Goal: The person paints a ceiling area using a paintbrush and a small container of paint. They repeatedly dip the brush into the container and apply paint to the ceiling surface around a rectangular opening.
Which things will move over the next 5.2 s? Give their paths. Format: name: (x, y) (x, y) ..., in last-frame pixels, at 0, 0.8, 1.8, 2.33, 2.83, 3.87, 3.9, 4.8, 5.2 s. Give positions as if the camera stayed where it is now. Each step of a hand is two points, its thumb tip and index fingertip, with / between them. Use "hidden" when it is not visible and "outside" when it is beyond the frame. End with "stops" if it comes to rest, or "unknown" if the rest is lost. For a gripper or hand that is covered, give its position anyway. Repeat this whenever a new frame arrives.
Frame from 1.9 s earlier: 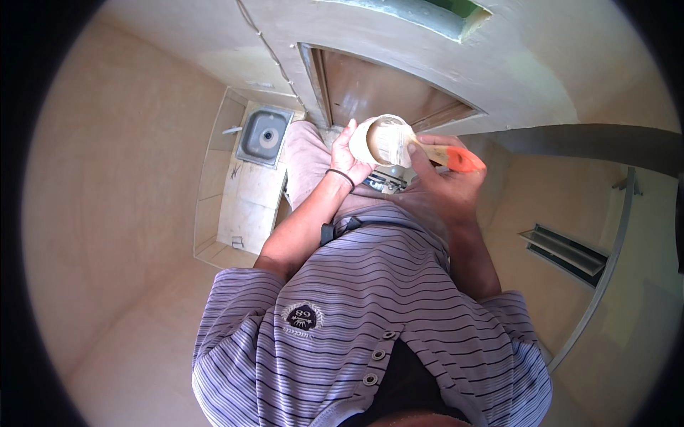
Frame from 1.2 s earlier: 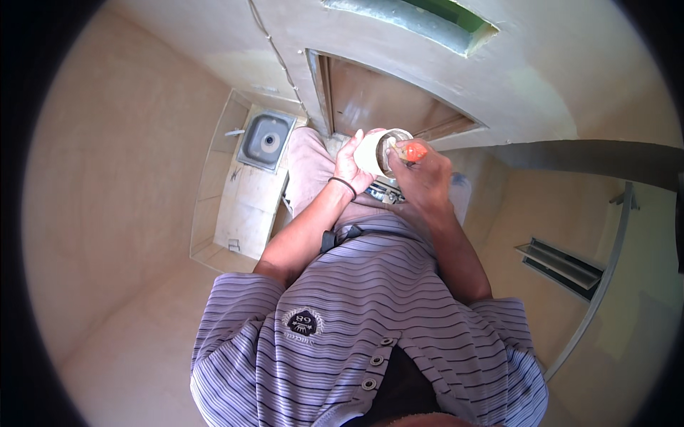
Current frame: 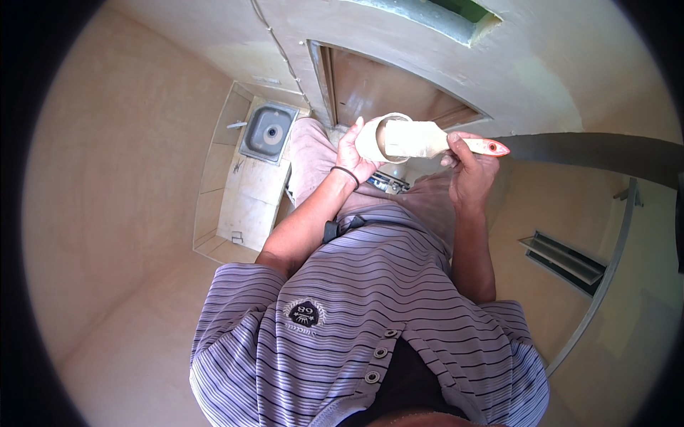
paintbrush with orange-tipped handle: (444, 141) (613, 31) hidden (482, 18) hidden hidden hidden hidden hidden
left hand: (357, 116)/(387, 119) (348, 116)/(372, 115) stops
right hand: (455, 137)/(456, 133) (626, 54)/(631, 56) unknown

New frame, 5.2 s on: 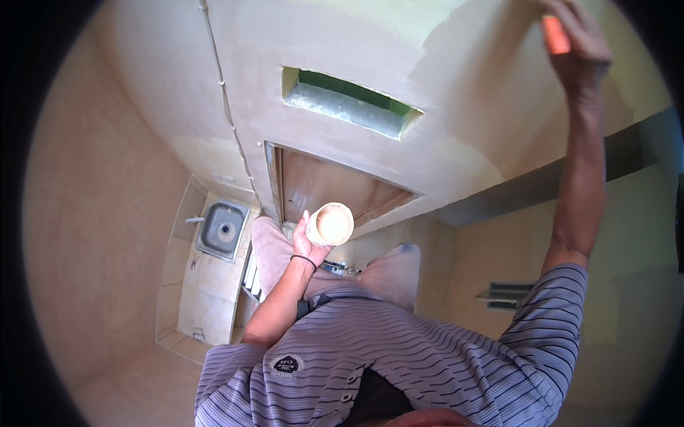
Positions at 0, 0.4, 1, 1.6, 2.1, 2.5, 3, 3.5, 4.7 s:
paintbrush with orange-tipped handle: (552, 21) (411, 115) (438, 100) (417, 118) (467, 142) (423, 136) (500, 136) (413, 216) (416, 221)
right hand: (557, 1)/outside (409, 131)/(409, 127) (441, 107)/(440, 103) (413, 122)/(414, 117) (460, 150)/(461, 146) (418, 149)/(414, 141) (492, 139)/(497, 140) (434, 218)/(421, 217) (418, 234)/(396, 235)

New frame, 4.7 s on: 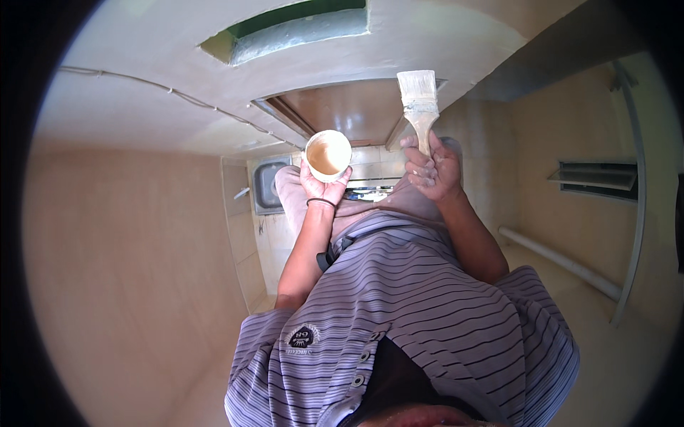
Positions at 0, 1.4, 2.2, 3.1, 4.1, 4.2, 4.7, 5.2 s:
paintbrush with orange-tipped handle: (422, 117) (395, 120) (425, 108) (346, 148) (384, 130) (385, 131) (405, 100) outside
right hand: (433, 132)/(403, 143) (400, 151)/(393, 127) (448, 103)/(441, 103) (340, 153)/(344, 143) (396, 121)/(397, 118) (400, 122)/(398, 121) (430, 109)/(410, 102) outside

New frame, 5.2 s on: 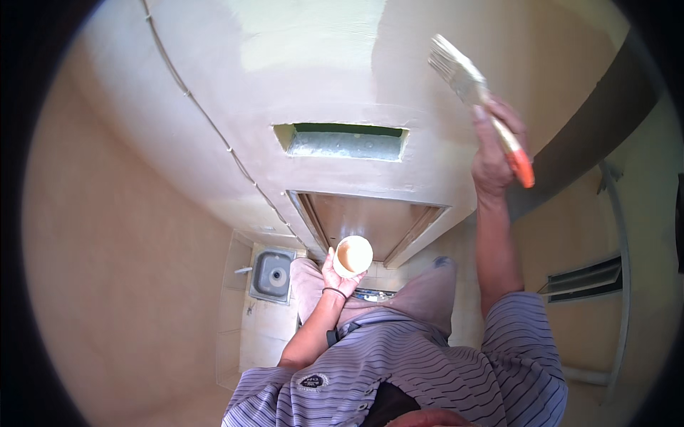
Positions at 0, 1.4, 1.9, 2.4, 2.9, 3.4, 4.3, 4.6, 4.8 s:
paintbrush with orange-tipped handle: (482, 101) (377, 119) (364, 117) (369, 134) (416, 68) (402, 52) (360, 92) (354, 114) (350, 112)
right hand: (480, 114)/(484, 106) (381, 122)/(376, 118) (368, 123)/(363, 119) (372, 138)/(367, 134) (416, 73)/(412, 69) (404, 57)/(401, 52) (362, 94)/(358, 89) (354, 119)/(348, 115) (351, 117)/(347, 113)

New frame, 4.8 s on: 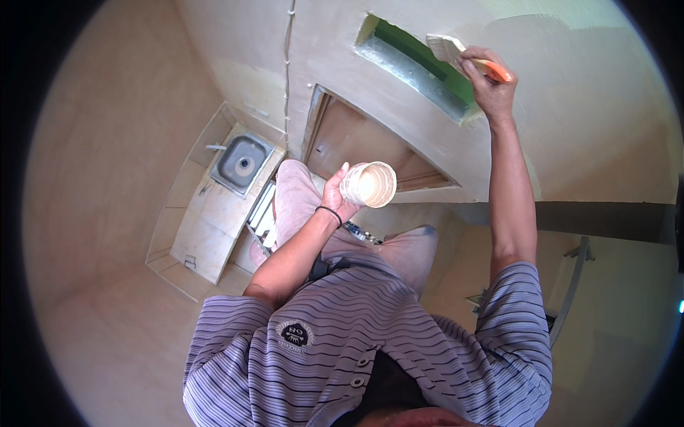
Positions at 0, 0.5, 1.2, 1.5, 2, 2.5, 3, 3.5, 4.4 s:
paintbrush with orange-tipped handle: (468, 58) (451, 67) (456, 92) (507, 124) (501, 45) (616, 54) (512, 49) hidden (646, 97)
right hand: (465, 62)/(466, 56) (446, 71)/(448, 66) (452, 98)/(454, 93) (500, 127)/(505, 122) (497, 48)/(498, 42) (608, 36)/(610, 30) (509, 60)/(509, 58) unknown

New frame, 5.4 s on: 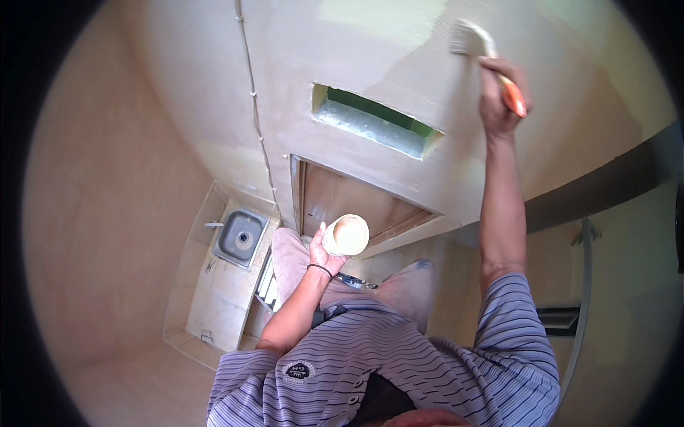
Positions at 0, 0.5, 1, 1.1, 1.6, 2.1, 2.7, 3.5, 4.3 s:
paintbrush with orange-tipped handle: (493, 59) (525, 81) (544, 47) (563, 49) (491, 55) (411, 229) (394, 244) (558, 125) (544, 106)
small white paint container: (346, 236) (346, 233) (345, 233) (342, 233) (345, 234) (332, 235) stops
right hand: (478, 69)/(479, 67) (516, 82)/(518, 80) (530, 47)/(536, 46) (564, 42)/(565, 44) (489, 63)/(485, 59) (413, 224)/(415, 224) (400, 241)/(395, 242) (558, 131)/(565, 130) (536, 108)/(542, 108)

